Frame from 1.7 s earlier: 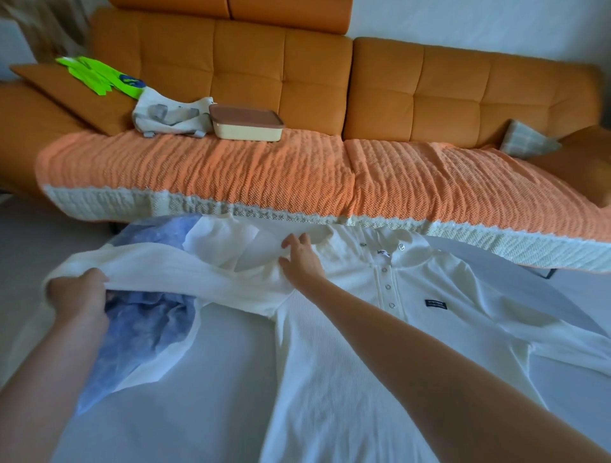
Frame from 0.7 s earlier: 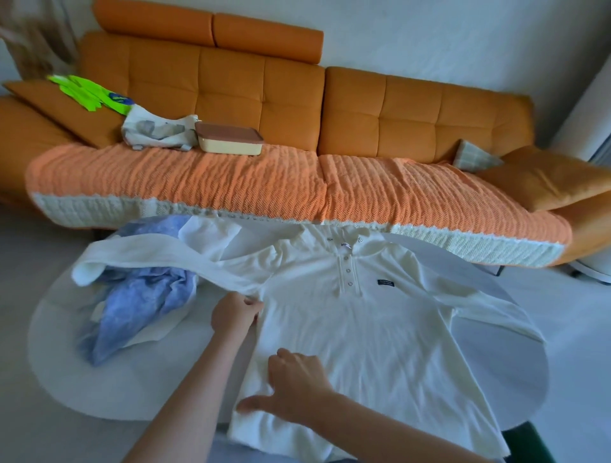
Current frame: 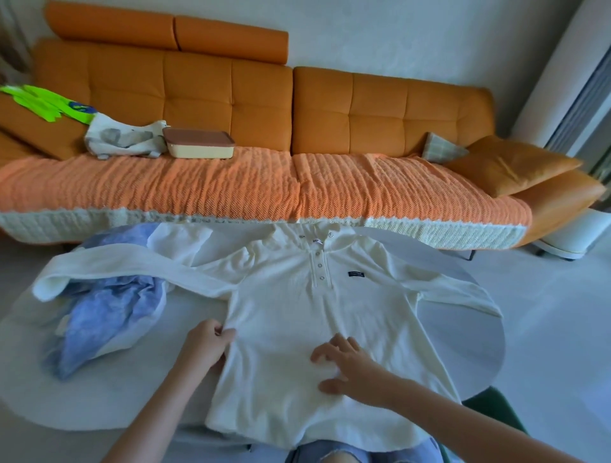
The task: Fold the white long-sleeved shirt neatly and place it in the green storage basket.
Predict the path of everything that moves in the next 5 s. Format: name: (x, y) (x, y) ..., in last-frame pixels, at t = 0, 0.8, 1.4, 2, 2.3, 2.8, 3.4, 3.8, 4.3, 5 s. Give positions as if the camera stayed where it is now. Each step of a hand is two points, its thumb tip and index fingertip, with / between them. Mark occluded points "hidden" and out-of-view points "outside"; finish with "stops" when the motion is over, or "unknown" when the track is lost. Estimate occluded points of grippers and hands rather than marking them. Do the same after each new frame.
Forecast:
white long-sleeved hooded shirt: (323, 325) (329, 327) (329, 324) (329, 318) (324, 317) (322, 321) (320, 315) (318, 318) (319, 312) (316, 305)
left hand: (233, 332)/(220, 345) (235, 381)/(211, 388) (339, 358)/(322, 311) (296, 258)/(289, 242) (288, 242)/(279, 235) (321, 250)/(320, 236) (320, 250)/(318, 237) (320, 250)/(318, 236) (315, 245)/(315, 232) (301, 220)/(288, 230)
right hand: (319, 383)/(312, 356) (458, 390)/(460, 393) (407, 302)/(415, 284) (362, 263)/(362, 248) (365, 239)/(369, 252) (309, 215)/(328, 224) (329, 193)/(327, 193) (295, 215)/(312, 224) (305, 201)/(309, 211) (314, 262)/(314, 264)

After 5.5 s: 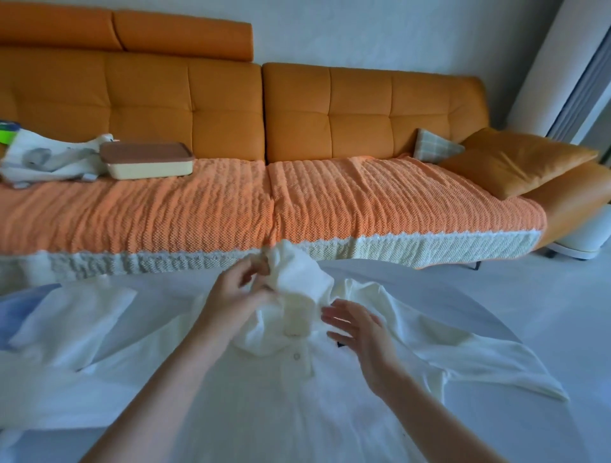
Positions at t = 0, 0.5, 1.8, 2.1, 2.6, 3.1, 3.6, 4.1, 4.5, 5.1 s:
white long-sleeved hooded shirt: (301, 401) (295, 428) (305, 411) (300, 416) (298, 434) (302, 450) outside outside outside (297, 448)
left hand: (283, 297)/(272, 284) (259, 381)/(243, 410) (223, 303)/(226, 285) (293, 372)/(291, 354) (293, 408)/(299, 400) (299, 430)/(297, 411) outside outside outside (461, 408)/(451, 362)
right hand: (346, 306)/(330, 308) (327, 387)/(357, 431) (342, 301)/(361, 287) (308, 400)/(313, 355) outside/(301, 400) outside/(298, 425) outside (453, 396)/(454, 400) outside/(428, 396) (583, 396)/(579, 429)

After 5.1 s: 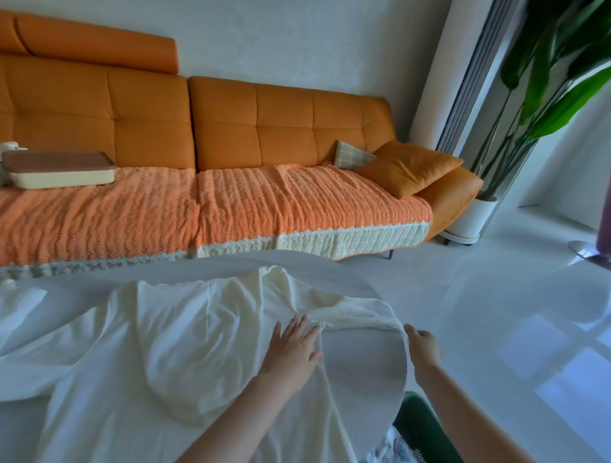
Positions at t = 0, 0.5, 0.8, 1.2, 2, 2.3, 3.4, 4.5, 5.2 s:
white long-sleeved hooded shirt: (200, 391) (207, 383) (210, 383) (217, 386) (219, 379) (216, 385) (215, 375) (201, 382) (187, 381)
left hand: (319, 340)/(318, 312) (338, 344)/(336, 317) (325, 313)/(326, 306) (196, 275)/(212, 287) (191, 292)/(193, 282) (134, 301)/(136, 296) (170, 326)/(172, 316) outside (95, 316)/(114, 283)
right hand: (404, 323)/(402, 346) (410, 331)/(406, 332) (400, 282)/(402, 289) (262, 345)/(241, 310) (312, 294)/(310, 293) (337, 286)/(332, 286) (250, 323)/(252, 299) (92, 367)/(106, 338) (164, 250)/(165, 248)

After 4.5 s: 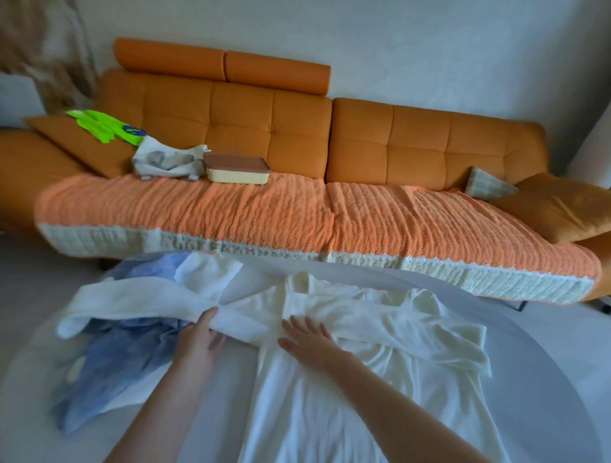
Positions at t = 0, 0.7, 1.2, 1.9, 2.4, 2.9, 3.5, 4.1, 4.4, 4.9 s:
white long-sleeved hooded shirt: (363, 382) (356, 376) (363, 377) (367, 381) (362, 382) (364, 381) (364, 378) (368, 377) (381, 375) (399, 376)
left hand: (218, 309)/(215, 308) (289, 296)/(304, 272) (327, 350)/(346, 345) (301, 331)/(333, 300) (286, 346)/(306, 312) (310, 331)/(307, 307) (265, 303)/(240, 296) (272, 297)/(271, 299) (288, 284)/(288, 286) (359, 301)/(366, 299)
right hand: (280, 337)/(284, 315) (356, 254)/(346, 252) (346, 304)/(363, 273) (445, 315)/(443, 323) (456, 343)/(464, 326) (413, 336)/(415, 317) (369, 327)/(373, 309) (267, 355)/(284, 333) (307, 340)/(310, 306) (363, 355)/(371, 313)

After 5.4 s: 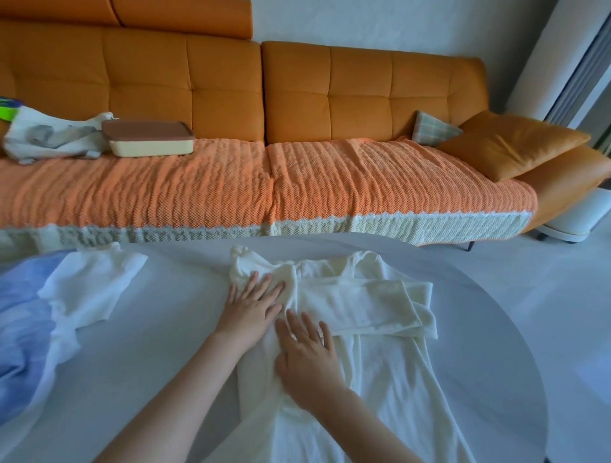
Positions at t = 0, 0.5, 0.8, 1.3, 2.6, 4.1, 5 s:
white long-sleeved hooded shirt: (339, 365) (339, 406) (348, 439) (354, 452) (342, 441) (321, 383) (323, 414)
left hand: (285, 301)/(282, 279) (232, 409)/(210, 407) outside outside (290, 392)/(298, 371) (306, 261)/(296, 254) (345, 352)/(376, 338)
right hand: (286, 364)/(280, 348) (277, 372)/(286, 341) (239, 433)/(292, 400) outside (376, 433)/(374, 392) (363, 372)/(366, 348) (421, 446)/(434, 450)

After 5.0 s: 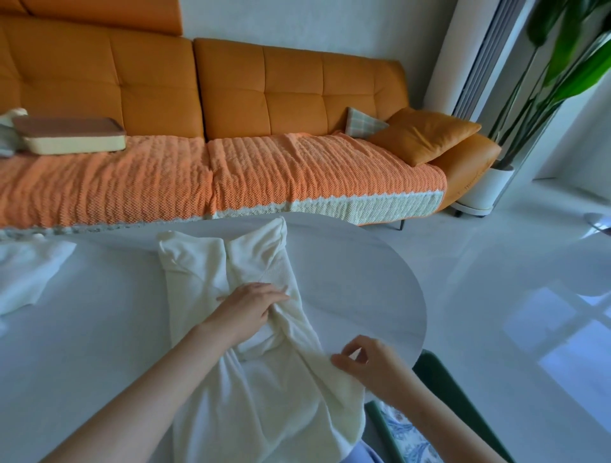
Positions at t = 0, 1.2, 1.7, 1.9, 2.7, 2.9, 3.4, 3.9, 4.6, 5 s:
white long-sleeved hooded shirt: (250, 348) (244, 363) (239, 356) (241, 363) (230, 381) (226, 359) (231, 345) (234, 347) (228, 346) (235, 325)
left hand: (269, 299)/(295, 285) (272, 302)/(272, 297) (273, 402)/(293, 379) (213, 386)/(267, 358) outside/(188, 424) (171, 418)/(182, 405) (167, 380)/(161, 340) (172, 448)/(192, 381) (132, 307)/(148, 341) (170, 316)/(154, 346)
right hand: (327, 357)/(339, 360) (317, 423)/(347, 428) (304, 462)/(289, 402) (374, 419)/(316, 379) (298, 417)/(286, 400) (305, 375)/(296, 368) (288, 335)/(296, 295) (304, 400)/(282, 338) (300, 292)/(291, 318) (286, 282)/(292, 292)

